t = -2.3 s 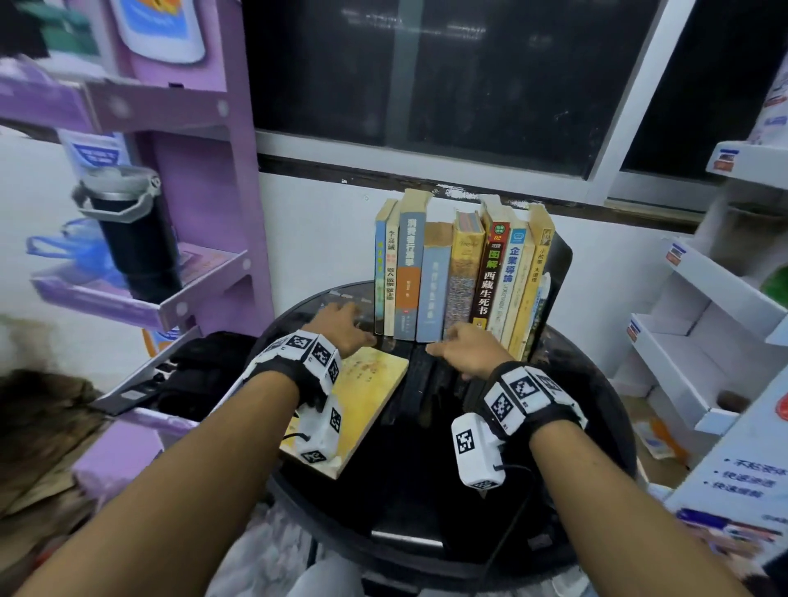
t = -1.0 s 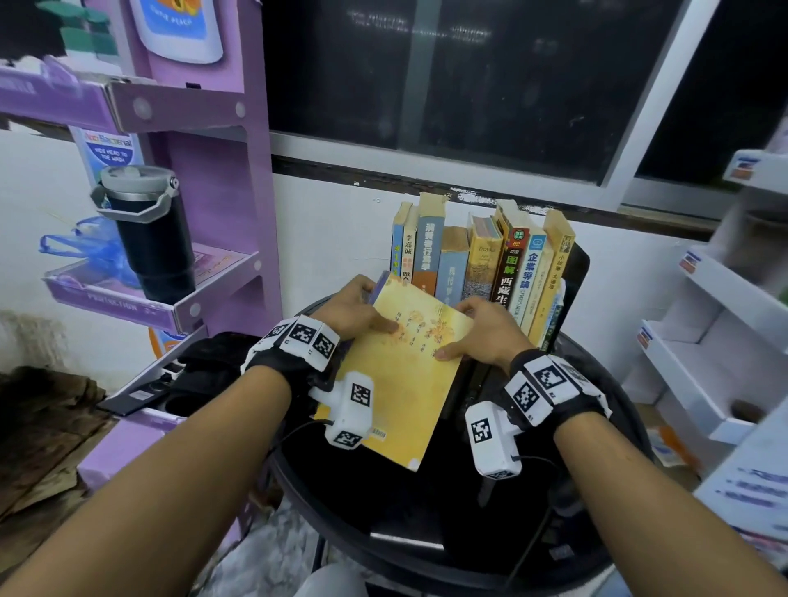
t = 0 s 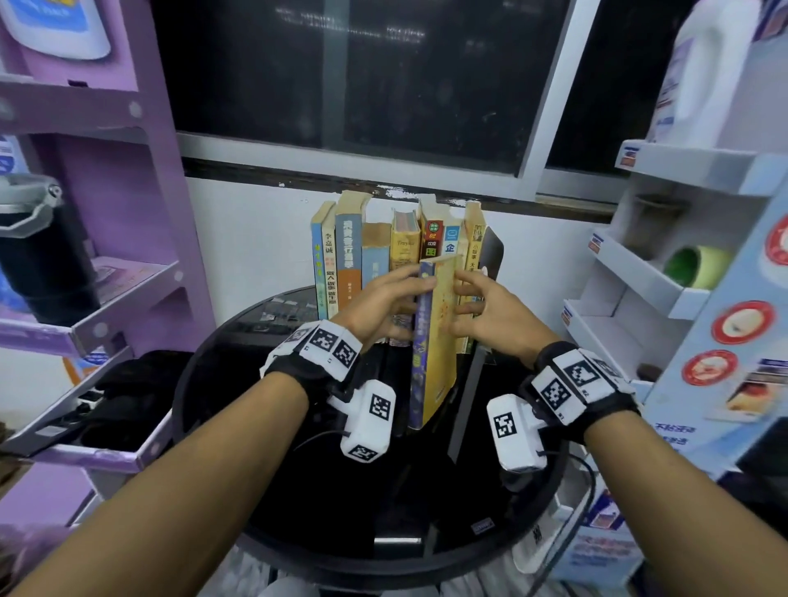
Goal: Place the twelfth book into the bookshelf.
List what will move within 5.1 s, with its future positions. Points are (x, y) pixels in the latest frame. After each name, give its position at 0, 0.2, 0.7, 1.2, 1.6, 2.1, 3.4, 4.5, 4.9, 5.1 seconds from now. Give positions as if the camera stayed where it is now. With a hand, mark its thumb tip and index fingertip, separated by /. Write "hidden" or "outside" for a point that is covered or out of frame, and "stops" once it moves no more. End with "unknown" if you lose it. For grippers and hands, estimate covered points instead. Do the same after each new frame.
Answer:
yellow book with blue spine: (433, 341) (440, 346) (486, 343) (530, 325) (549, 302) (541, 278) (500, 264) (494, 278) stops
row of upright books: (394, 256) (394, 256) (394, 256) (405, 275) (406, 270) (399, 270) stops
left hand: (434, 280)/(446, 273) (445, 273)/(457, 270) (466, 274)/(474, 265) (481, 265)/(476, 215) (498, 282)/(486, 212) (486, 283)/(468, 222) (485, 286)/(470, 219) (482, 289)/(469, 215) (480, 290)/(472, 216) (480, 292)/(476, 219)
right hand: (436, 330)/(449, 271) (441, 340)/(439, 274) (493, 303)/(492, 276) (540, 292)/(542, 258) (558, 272)/(561, 239) (549, 254)/(559, 218) (501, 259)/(519, 221) (482, 294)/(497, 227) stops

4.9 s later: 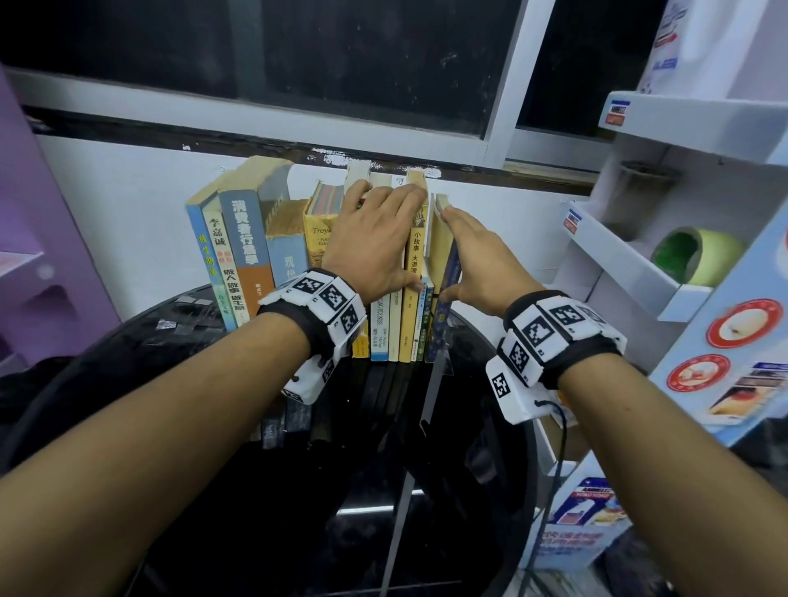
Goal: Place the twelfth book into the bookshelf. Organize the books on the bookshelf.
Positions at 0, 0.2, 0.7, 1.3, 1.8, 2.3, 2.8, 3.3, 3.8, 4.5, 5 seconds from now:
yellow book with blue spine: (443, 273) (446, 273) (441, 279) (442, 280) (443, 281) (443, 281) (441, 283) (447, 281) (441, 284) (427, 263) (427, 263)
row of upright books: (318, 261) (317, 261) (317, 262) (321, 261) (321, 262) (329, 269) (333, 269) (345, 268) (340, 269) (326, 270) (326, 254)
left hand: (429, 290)/(418, 192) (429, 292)/(423, 196) (431, 292)/(425, 192) (433, 296)/(431, 198) (425, 287)/(427, 191) (244, 222)/(177, 177) (246, 247)/(230, 225) (262, 246)/(245, 226) (252, 247)/(235, 227) (225, 213)/(214, 167) (233, 210)/(243, 165)
right hand: (436, 298)/(445, 207) (440, 293)/(451, 209) (427, 297)/(430, 213) (428, 295)/(433, 209) (429, 294)/(442, 211) (418, 276)/(443, 246) (415, 278)/(438, 248) (422, 277)/(437, 251) (416, 278)/(434, 252) (351, 260)/(362, 192) (236, 357)/(207, 303)

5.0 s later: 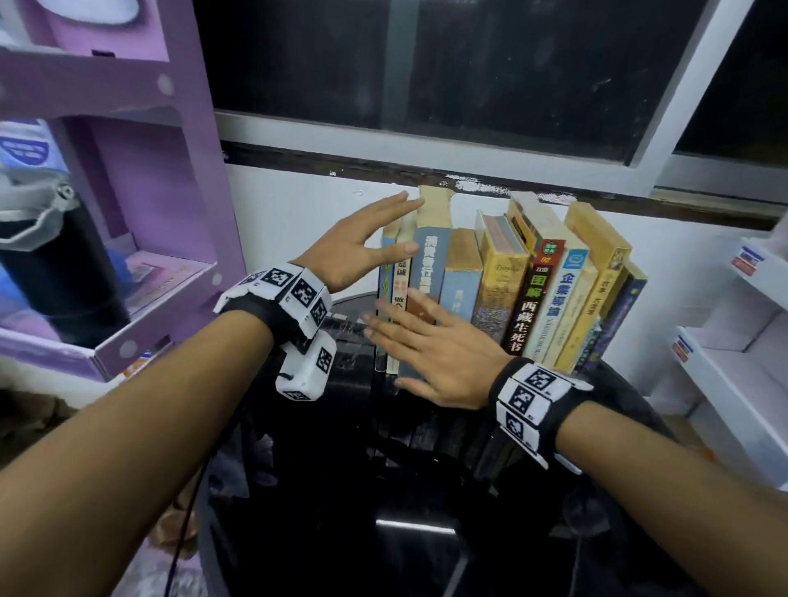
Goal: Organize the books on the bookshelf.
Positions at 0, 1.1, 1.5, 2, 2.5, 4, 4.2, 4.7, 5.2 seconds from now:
left hand: (416, 243)/(422, 200) (421, 258)/(421, 204) (419, 262)/(418, 206) (496, 260)/(510, 195) (501, 262)/(500, 225) (583, 275)/(580, 223) (573, 275)/(577, 227) (568, 278)/(578, 221) (615, 259)/(625, 201)
right hand: (394, 380)/(371, 326) (391, 369)/(370, 318) (391, 372)/(369, 321) (451, 381)/(427, 328) (458, 373)/(436, 317) (503, 386)/(478, 329) (502, 385)/(478, 328) (499, 380)/(477, 325) (535, 402)/(507, 346)

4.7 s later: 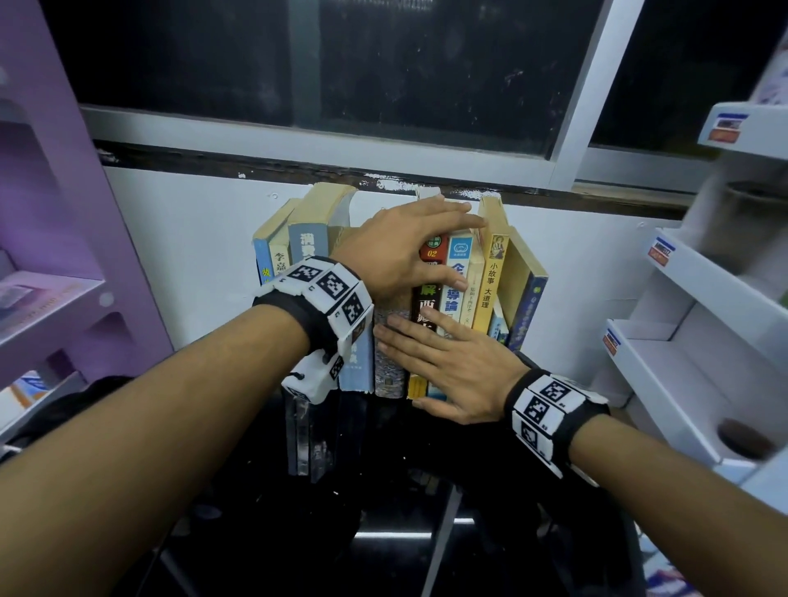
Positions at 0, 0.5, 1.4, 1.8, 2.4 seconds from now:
row of upright books: (392, 302) (399, 311) (397, 316) stops
left hand: (467, 280)/(478, 218) (510, 257)/(521, 194) (504, 285)/(537, 213) (506, 286)/(542, 210) (517, 266)/(541, 206)
right hand: (411, 396)/(385, 336) (448, 418)/(416, 358) (447, 412)/(417, 348) stops

